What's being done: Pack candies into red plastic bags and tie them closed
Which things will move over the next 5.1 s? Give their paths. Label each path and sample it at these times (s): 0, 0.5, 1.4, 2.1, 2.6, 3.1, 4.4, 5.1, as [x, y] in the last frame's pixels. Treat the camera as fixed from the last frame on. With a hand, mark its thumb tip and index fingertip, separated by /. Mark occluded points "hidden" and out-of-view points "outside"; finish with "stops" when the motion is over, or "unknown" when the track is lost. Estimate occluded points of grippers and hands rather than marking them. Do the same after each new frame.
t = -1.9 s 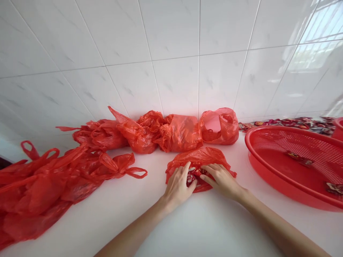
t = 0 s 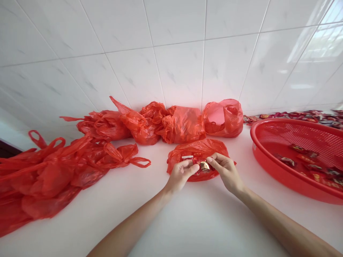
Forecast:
handful of red wrapped candies: [198, 165] [199, 164] [199, 165] [195, 164] [195, 164] [196, 162] [191, 160] hidden
left hand: [201, 165]/[204, 165] [203, 168]/[201, 175] [201, 168]/[200, 176] [179, 161]/[182, 157] [185, 167]/[183, 167] [183, 159]/[185, 153] [165, 151]/[164, 144] [159, 145]/[157, 135]
right hand: [207, 158]/[210, 166] [209, 157]/[210, 166] [208, 158]/[209, 166] [217, 160]/[216, 159] [221, 161]/[218, 142] [223, 154]/[224, 135] [231, 144]/[229, 136] [244, 175]/[241, 136]

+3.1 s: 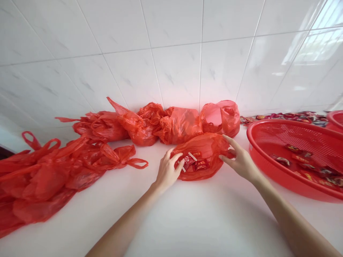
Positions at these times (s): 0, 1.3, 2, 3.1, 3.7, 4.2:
red plastic bag with handles: [200, 156] [196, 155] [198, 160] [196, 164] [195, 156] [200, 148]
left hand: [181, 160]/[182, 154] [163, 151]/[161, 144] [156, 145]/[154, 136] [158, 134]/[155, 127] [160, 127]/[156, 121] [159, 112]/[153, 106]
right hand: [220, 155]/[221, 136] [228, 144]/[226, 137] [241, 174]/[237, 136] [227, 182]/[229, 150] [219, 136]/[207, 136] [231, 102]/[221, 112]

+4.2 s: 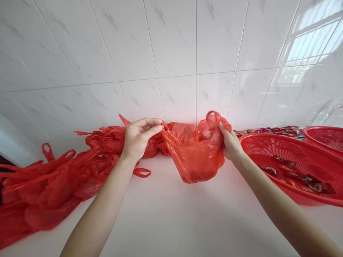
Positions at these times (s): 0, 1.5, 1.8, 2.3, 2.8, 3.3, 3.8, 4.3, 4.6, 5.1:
red plastic bag with handles: [196, 156] [199, 164] [197, 165] [202, 170] [203, 167] [193, 159] [194, 160] [196, 163] [197, 161] [198, 163]
left hand: [165, 128]/[161, 125] [202, 130]/[193, 142] [202, 132]/[197, 139] [182, 137]/[180, 130] [180, 146]/[184, 148] [176, 132]/[177, 135] [175, 129]/[177, 128] [190, 142]/[192, 131] [193, 145]/[192, 145] [182, 122]/[177, 133]
right hand: [218, 121]/[212, 128] [215, 140]/[217, 127] [202, 154]/[213, 131] [219, 126]/[218, 136] [222, 124]/[222, 136] [209, 125]/[210, 137] [203, 127]/[208, 140] [194, 138]/[200, 142] [197, 138]/[202, 142] [205, 126]/[208, 137]

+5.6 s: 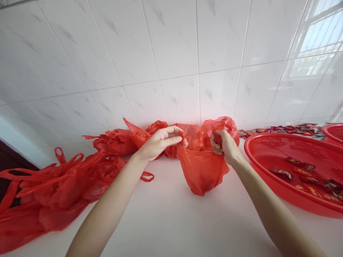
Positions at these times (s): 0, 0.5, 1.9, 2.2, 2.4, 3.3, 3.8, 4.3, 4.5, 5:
red plastic bag with handles: [203, 168] [208, 173] [202, 171] [199, 172] [199, 174] [195, 172] [197, 171] [196, 164] stops
left hand: [185, 138]/[184, 139] [203, 138]/[205, 139] [195, 146]/[195, 148] [192, 141]/[192, 148] [192, 142]/[192, 149] [189, 142]/[191, 145] [189, 143]/[191, 148] [182, 150]/[179, 156] [182, 150]/[182, 149] [190, 148]/[191, 145]
right hand: [213, 130]/[217, 140] [202, 149]/[212, 151] [200, 144]/[200, 145] [198, 147]/[198, 154] [199, 150]/[195, 155] [193, 151]/[195, 146] [201, 144]/[207, 147] [216, 145]/[220, 147] [216, 143]/[221, 145] [207, 139]/[211, 143]

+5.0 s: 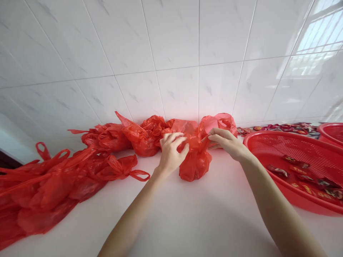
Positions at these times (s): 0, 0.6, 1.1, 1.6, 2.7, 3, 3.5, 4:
red plastic bag with handles: [195, 161] [195, 163] [196, 165] [198, 169] [197, 165] [194, 162] [198, 167] [201, 160]
left hand: [188, 145]/[189, 142] [192, 144]/[192, 142] [201, 152]/[201, 144] [202, 155]/[204, 151] [194, 149]/[192, 140] [194, 149]/[192, 140] [196, 157]/[199, 144] [198, 157]/[198, 154]
right hand: [207, 137]/[211, 141] [205, 138]/[210, 142] [206, 136]/[212, 140] [210, 131]/[214, 134] [203, 147]/[197, 145] [204, 150]/[195, 145] [205, 150]/[198, 150] [212, 144]/[205, 143]

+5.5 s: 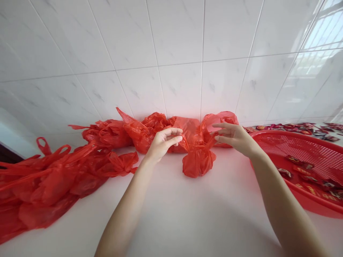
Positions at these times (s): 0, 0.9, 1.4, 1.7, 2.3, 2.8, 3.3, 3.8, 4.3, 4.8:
red plastic bag with handles: [198, 160] [200, 167] [206, 179] [202, 188] hidden hidden [50, 197] [50, 197] [50, 197] hidden
left hand: [184, 137]/[182, 133] [200, 147]/[201, 140] [214, 153]/[214, 151] [214, 151]/[208, 162] unknown
right hand: [215, 137]/[209, 127] [202, 146]/[197, 141] [206, 138]/[208, 137] [213, 134]/[215, 133] [259, 122]/[252, 118] [251, 159]/[247, 149] [269, 172]/[255, 161] [266, 173]/[257, 170] [224, 170]/[216, 160] [221, 180]/[212, 164]

